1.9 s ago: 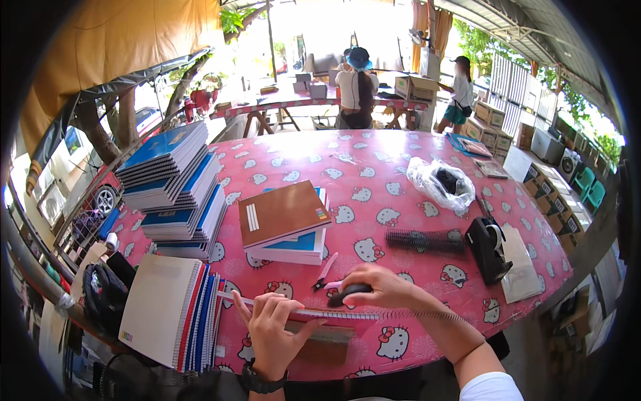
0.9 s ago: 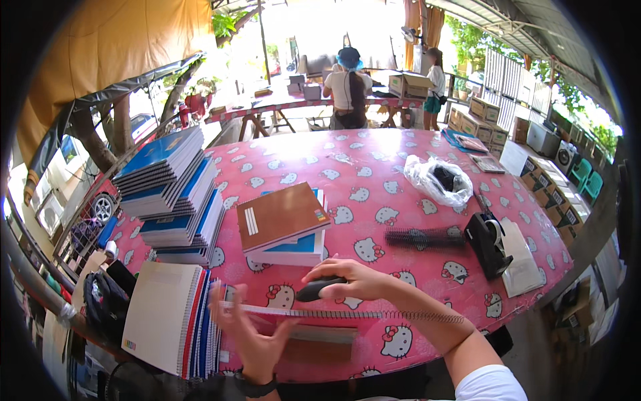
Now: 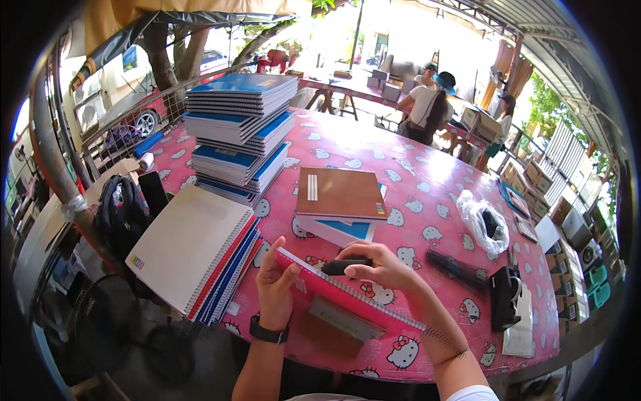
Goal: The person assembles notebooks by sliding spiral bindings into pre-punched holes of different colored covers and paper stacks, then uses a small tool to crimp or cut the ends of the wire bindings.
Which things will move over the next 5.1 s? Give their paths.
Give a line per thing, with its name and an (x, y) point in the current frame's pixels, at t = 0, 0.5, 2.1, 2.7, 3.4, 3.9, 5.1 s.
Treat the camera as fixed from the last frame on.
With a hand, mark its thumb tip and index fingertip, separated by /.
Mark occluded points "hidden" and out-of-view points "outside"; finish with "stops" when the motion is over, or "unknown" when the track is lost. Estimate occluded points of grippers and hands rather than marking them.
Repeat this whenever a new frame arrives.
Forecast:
red notebook: (343, 299) (353, 299) (380, 322) (367, 312) (181, 244) (186, 242) (186, 242)
brown notebook: (340, 193) (340, 193) (340, 193) (340, 193) (340, 193) (342, 198) (345, 292)
black curved hand tool: (345, 267) (344, 254) (450, 300) stops
black spiral coil: (369, 301) (375, 294) (383, 321) (370, 295) (218, 256) stops
left hand: (299, 267)/(285, 240) (301, 266)/(289, 240) (371, 316)/(369, 305) (365, 313)/(364, 306) (126, 249)/(110, 243) (162, 294)/(140, 280) (283, 297)/(271, 250)
right hand: (356, 274)/(339, 265) (345, 256)/(336, 247) (389, 327)/(401, 309) (371, 324)/(382, 312) (349, 211)/(348, 207) (316, 223)/(317, 222) (402, 319)/(403, 311)

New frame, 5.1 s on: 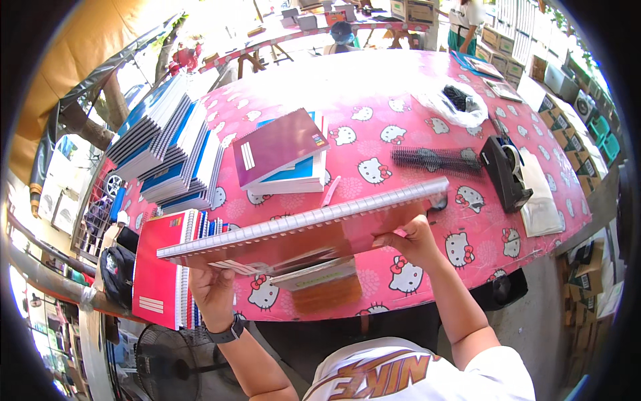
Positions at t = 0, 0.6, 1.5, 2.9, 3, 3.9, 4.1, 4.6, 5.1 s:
brown notebook: (306, 239) (314, 249) (292, 255) (285, 257) (283, 255) (277, 259) (282, 255) (278, 257) (277, 260)
black curved hand tool: (438, 204) (438, 204) (438, 204) (438, 204) (438, 204) (456, 204) (429, 316) (405, 230) (374, 224)
black spiral coil: hidden hidden (439, 160) (400, 257) (397, 261) (415, 265) (418, 255) (411, 269) (418, 261)
left hand: (229, 277)/(206, 240) (236, 279)/(214, 256) (205, 243)/(198, 227) (354, 264)/(352, 253) (355, 269)/(353, 255) (360, 263)/(354, 261) (362, 255)/(359, 254) (358, 264)/(353, 254) (362, 263)/(353, 251)
right hand: (376, 243)/(374, 233) (380, 244)/(381, 236) (429, 166)/(431, 161) (390, 264)/(366, 238) (384, 266)/(360, 237) (471, 217)/(449, 208) (447, 327)/(421, 310) (394, 242)/(402, 220) (390, 221)/(358, 217)

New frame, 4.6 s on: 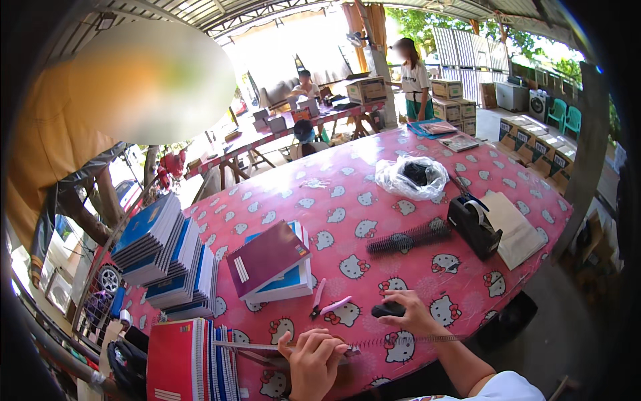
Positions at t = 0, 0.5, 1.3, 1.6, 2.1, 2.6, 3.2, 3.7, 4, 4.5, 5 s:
brown notebook: (280, 353) (279, 354) (289, 351) (289, 347) (290, 347) (276, 355) (275, 357) (275, 359) (286, 356) (290, 367) (300, 371)
black curved hand tool: (390, 310) (356, 314) (340, 331) (321, 317) (309, 320) (299, 318) (290, 335) (276, 328) (283, 321) (284, 328) (333, 292)
black spiral coil: (403, 341) (400, 333) (383, 331) (368, 329) (356, 329) (333, 336) (298, 348) (300, 347) (308, 344) (302, 355) (324, 356)
left hand: (348, 348)/(342, 341) (351, 346)/(341, 339) (316, 350)/(292, 344) (315, 349)/(286, 341) (301, 348)/(272, 336) (294, 346)/(248, 332) (253, 342)/(236, 328) (260, 341)/(232, 328) (263, 342)/(235, 329) (281, 345)/(246, 325) (278, 346)/(256, 327)
right hand: (381, 323)/(385, 302) (367, 310)/(343, 311) (344, 326)/(335, 326) (329, 332)/(321, 331) (305, 325)/(306, 323) (294, 324)/(297, 321) (290, 330)/(289, 322) (286, 327)/(284, 325) (286, 329)/(287, 319) (294, 333)/(284, 322) (334, 305)/(337, 282)

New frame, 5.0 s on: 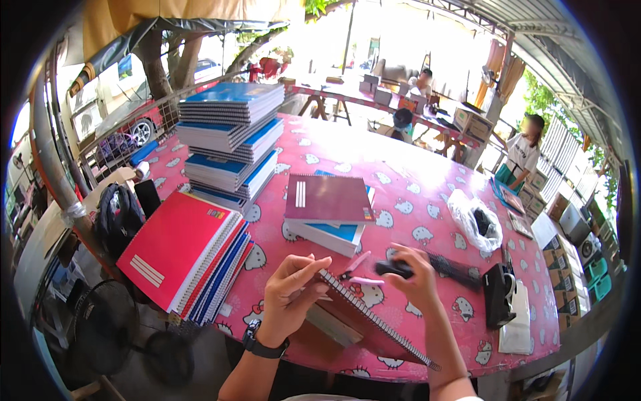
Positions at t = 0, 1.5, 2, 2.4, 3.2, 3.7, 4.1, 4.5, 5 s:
brown notebook: (363, 326) (403, 341) (140, 238) (170, 243) (182, 240) stops
black curved hand tool: (395, 269) hidden (446, 298) stops
black spiral coil: (379, 322) (400, 309) (150, 208) (208, 263) (209, 256) stops
left hand: (330, 287)/(329, 257) (393, 308)/(392, 295) (109, 110)/(115, 110) (237, 207)/(235, 209) (350, 223)/(349, 216) (352, 221)/(351, 216) (351, 222)/(351, 217) (346, 218)/(366, 210) (353, 225)/(359, 215)
right hand: (384, 281)/(397, 262) (406, 325)/(418, 295) (433, 282)/(432, 277) (408, 300)/(408, 296) (392, 277)/(392, 272) (373, 228)/(375, 224) (362, 225)/(367, 219) stops

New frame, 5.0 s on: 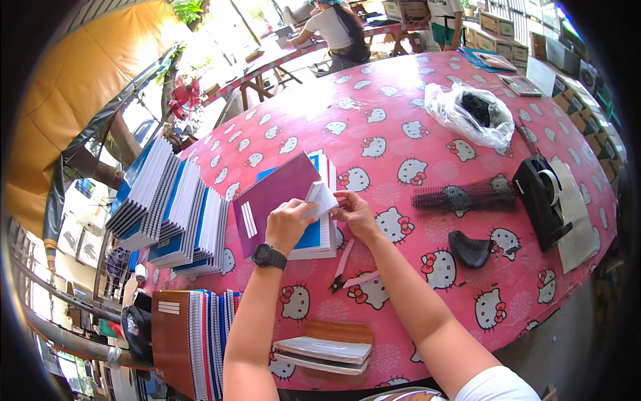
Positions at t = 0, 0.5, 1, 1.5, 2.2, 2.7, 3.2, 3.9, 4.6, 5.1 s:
purple notebook: (275, 203) (275, 201) (269, 200) (221, 150) (289, 214) stops
orange notebook: hidden (323, 207) (309, 200) (297, 215) (432, 224) (323, 330) (321, 335) (311, 348) (288, 357) (286, 365)
black spiral coil: hidden hidden hidden hidden hidden hidden hidden (458, 194) (432, 359) (437, 363)
left hand: (315, 218)/(314, 203) (308, 211)/(311, 198) (294, 209)/(299, 191) (224, 181)/(224, 159) (286, 271)/(288, 226) (249, 347)/(224, 326) (245, 334)/(239, 326) (211, 331)/(222, 331) (392, 357)/(372, 347) (372, 368)/(375, 360)
right hand: (330, 209)/(332, 194) (330, 208)/(332, 194) (321, 200)/(326, 199) (333, 229)/(335, 226) (507, 299)/(503, 285) (401, 346)/(398, 346) (387, 352)/(381, 346) (433, 206)/(436, 199) (413, 361)/(400, 354) (411, 366)/(392, 365)

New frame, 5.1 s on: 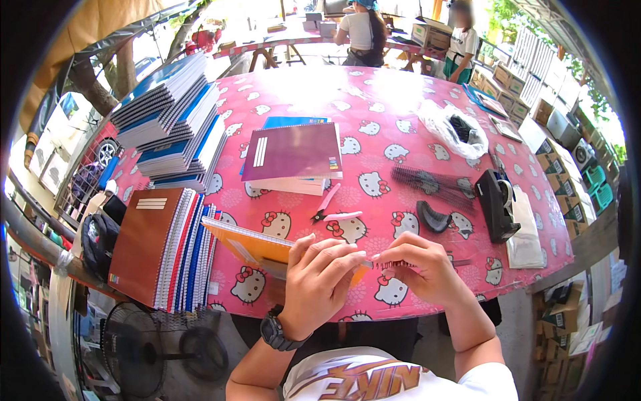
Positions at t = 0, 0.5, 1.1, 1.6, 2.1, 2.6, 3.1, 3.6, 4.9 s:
orange notebook: (277, 254) (264, 239) (260, 245) (259, 249) (263, 251) (274, 255) (283, 258) (284, 258) (290, 255)
black curved hand tool: (433, 218) (433, 218) (427, 222) (406, 230) (401, 244) (360, 243) (335, 223) (314, 217) (270, 230)
black spiral coil: (413, 264) (409, 269) (406, 275) (425, 250) (399, 262) (386, 271) (374, 258) (356, 257) (309, 256)
left hand: (354, 268)/(363, 250) (381, 266)/(373, 256) (380, 259)/(368, 258) (373, 256)/(363, 252) (352, 261)/(337, 250) (332, 262)/(313, 246) (307, 258)/(287, 242) (304, 260)/(272, 215) (239, 238)/(220, 216)
right hand: (388, 271)/(377, 258) (427, 217)/(433, 195) (415, 230)/(422, 213) (388, 247)/(388, 225) (393, 239)/(379, 221) (378, 243)/(358, 238) (334, 229)/(335, 221) (321, 220)/(311, 212) (273, 233)/(264, 227)

